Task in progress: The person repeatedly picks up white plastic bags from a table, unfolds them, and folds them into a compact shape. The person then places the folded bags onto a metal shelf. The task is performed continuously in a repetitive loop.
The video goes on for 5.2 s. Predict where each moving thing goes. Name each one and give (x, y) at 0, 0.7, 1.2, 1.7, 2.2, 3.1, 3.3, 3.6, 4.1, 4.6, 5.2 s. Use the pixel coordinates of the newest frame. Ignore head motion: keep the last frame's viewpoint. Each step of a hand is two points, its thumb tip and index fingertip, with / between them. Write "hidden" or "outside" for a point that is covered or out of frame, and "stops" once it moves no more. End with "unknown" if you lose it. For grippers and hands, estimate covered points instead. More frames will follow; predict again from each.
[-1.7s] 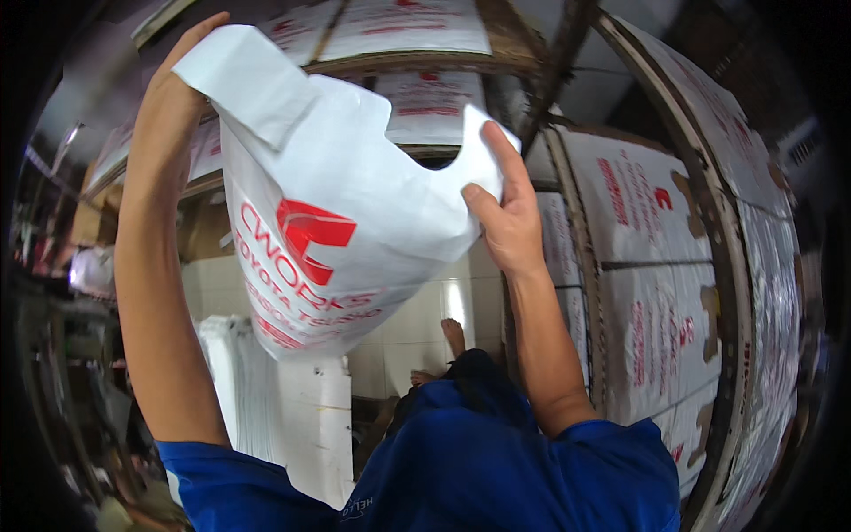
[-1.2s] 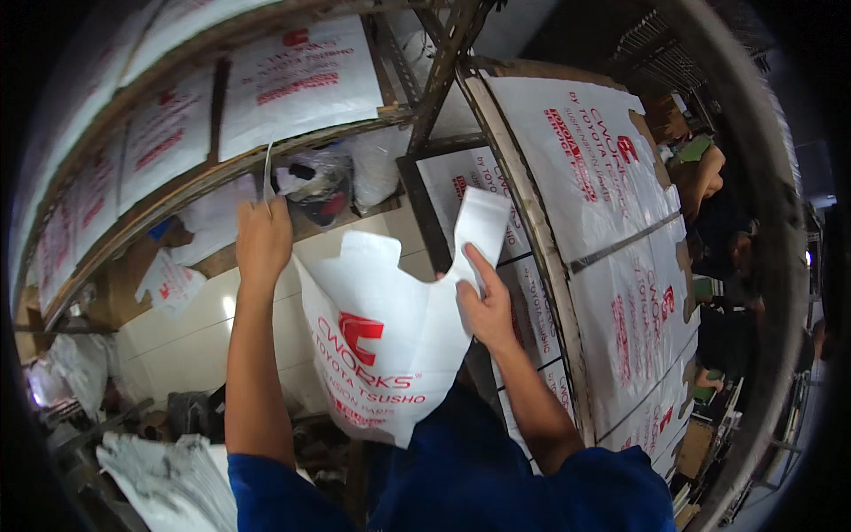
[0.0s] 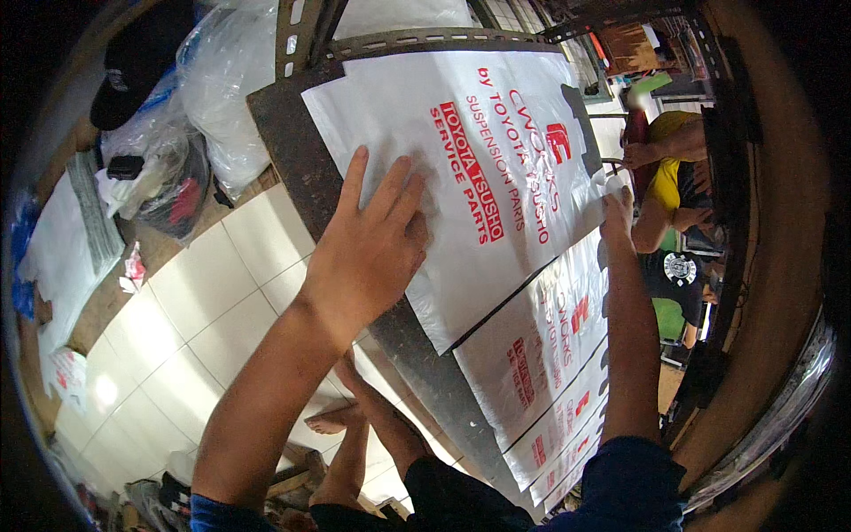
white plastic bag with red print: hidden hidden hidden hidden hidden hidden hidden hidden outside (534, 363) (519, 340)
left hand: (413, 249)/(415, 218) (390, 282)/(397, 244) (362, 440)/(337, 413) unknown
right hand: (604, 193)/(617, 180) (596, 192)/(612, 186) (483, 324)/(494, 291) (398, 418)/(390, 406) (377, 460)/(369, 448) unknown

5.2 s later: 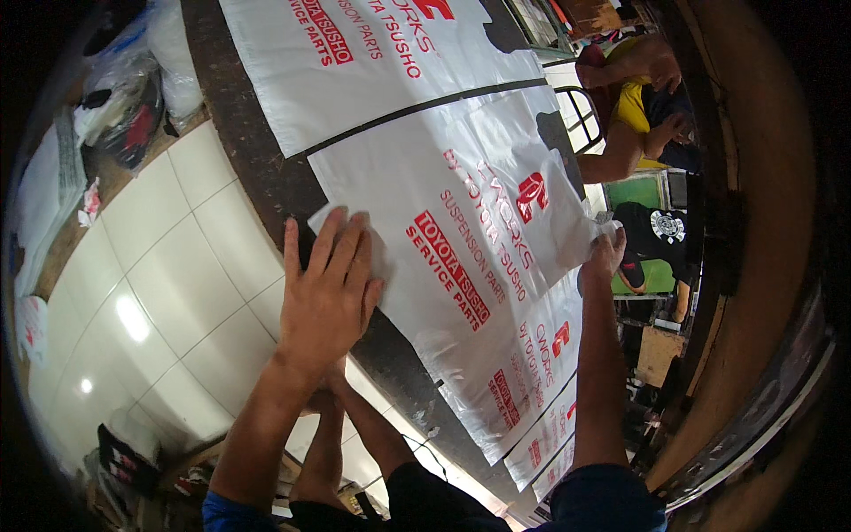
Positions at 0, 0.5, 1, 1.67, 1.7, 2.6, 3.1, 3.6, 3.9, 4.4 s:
white plastic bag with red print: (459, 239) (460, 237) (465, 223) (463, 233) (461, 232) (482, 296) stops
left hand: (372, 278)/(369, 234) (374, 247)/(379, 205) (375, 242)/(376, 200) stops
right hand: (598, 236)/(614, 226) (571, 154)/(579, 139) (551, 112)/(543, 98) (539, 154)/(552, 128) (529, 166)/(544, 139) (282, 465)/(270, 447) outside unknown

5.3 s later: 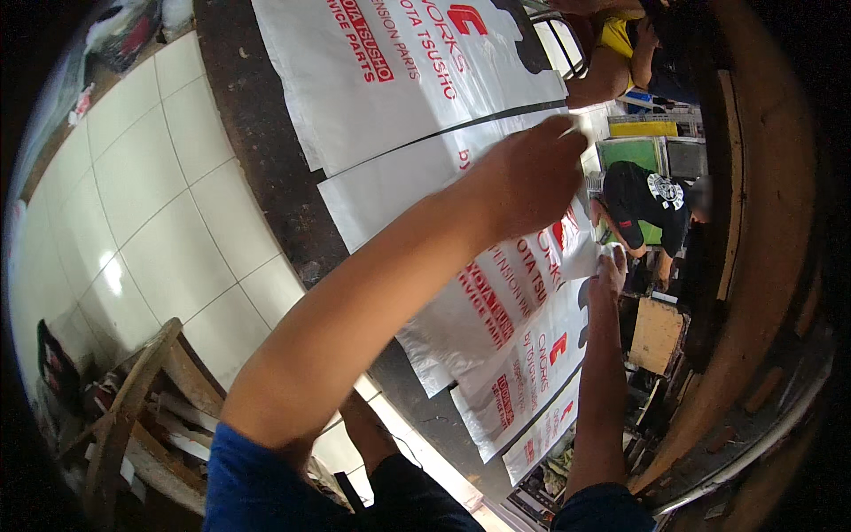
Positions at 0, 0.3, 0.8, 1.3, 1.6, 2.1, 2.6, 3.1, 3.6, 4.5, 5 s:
white plastic bag with red print: (479, 279) (493, 268) (465, 249) (472, 269) stops
white plastic bag with red print: hidden hidden hidden hidden hidden hidden hidden hidden outside (516, 431) (496, 415)
left hand: (574, 182)/(579, 156) (408, 291)/(415, 255) (366, 287)/(364, 246) (368, 289)/(364, 244) outside unknown
right hand: (605, 254)/(613, 243) (598, 244)/(602, 238) (595, 247)/(600, 238) (582, 262)/(603, 258) (346, 420)/(341, 383) (254, 415)/(248, 389) unknown

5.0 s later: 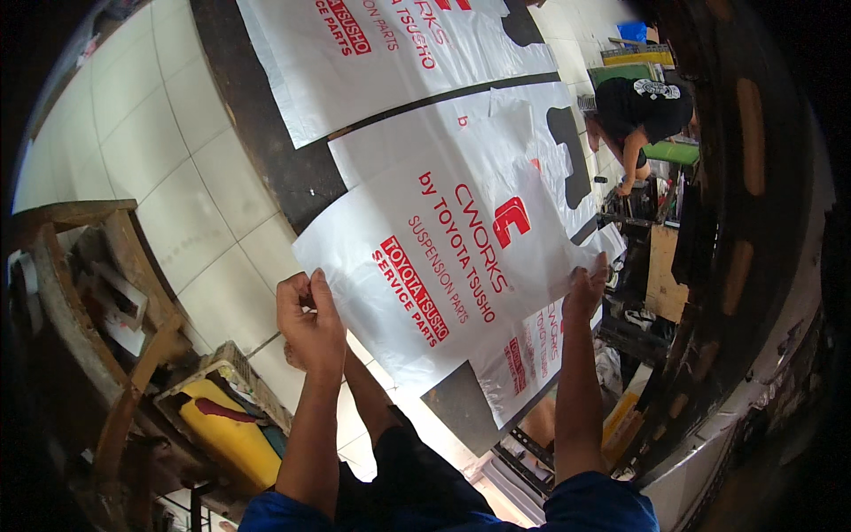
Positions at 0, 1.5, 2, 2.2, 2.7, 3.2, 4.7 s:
white plastic bag with red print: (439, 259) (466, 210) (459, 209) (461, 213) (458, 208) (483, 249) (483, 249)
left hand: (323, 275)/(317, 281) (379, 208)/(369, 194) (373, 207)/(363, 176) (371, 206)/(365, 180) (364, 200)/(359, 173) (344, 240)/(339, 211) unknown
right hand: (579, 272)/(601, 253) (590, 109)/(598, 101) (559, 120)/(563, 109) (550, 118)/(551, 111) (562, 158)/(573, 146) (452, 393)/(454, 375) (208, 93)/(223, 95)

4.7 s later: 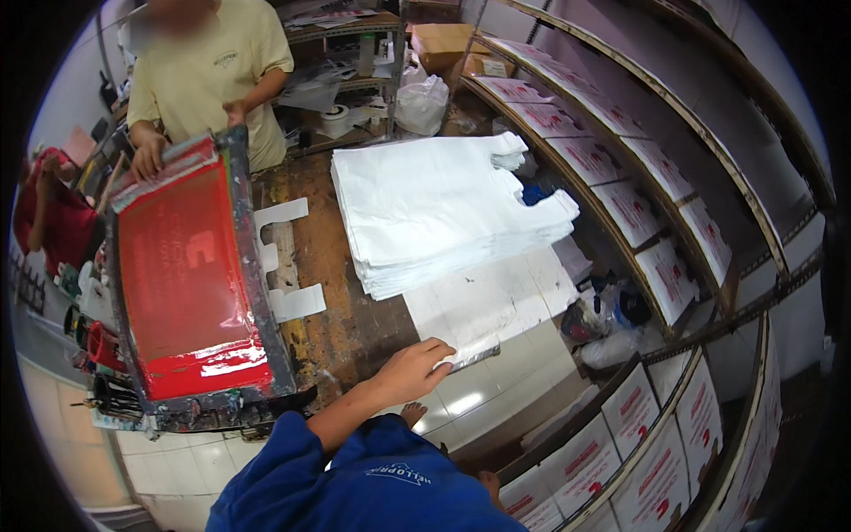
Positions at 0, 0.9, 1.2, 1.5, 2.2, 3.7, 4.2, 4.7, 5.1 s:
white plastic bag with red print: hidden (259, 224) (259, 224) (284, 192) (486, 166) outside outside outside outside
left hand: (448, 368)/(452, 356) (430, 346)/(430, 338) (405, 275)/(398, 257) (360, 165)/(337, 125) (513, 108)/(510, 104) outside outside outside outside
right hand: (481, 471)/(480, 473) (497, 392)/(497, 390) (500, 401)/(500, 401) (500, 415)/(499, 416) (507, 372)/(504, 364) outside outside outside outside

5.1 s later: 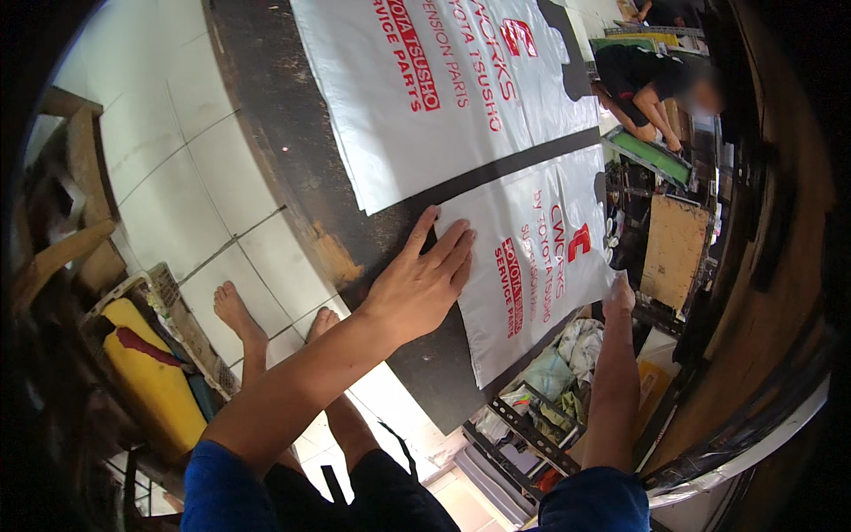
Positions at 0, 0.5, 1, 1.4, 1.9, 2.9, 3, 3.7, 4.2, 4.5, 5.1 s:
white plastic bag with red print: (532, 259) (568, 275) hidden hidden hidden hidden hidden hidden hidden hidden hidden
left hand: (451, 287)/(462, 255) (358, 459)/(337, 392) unknown
right hand: (620, 273)/(613, 269) (466, 317)/(481, 291) (197, 3)/(198, 12) unknown

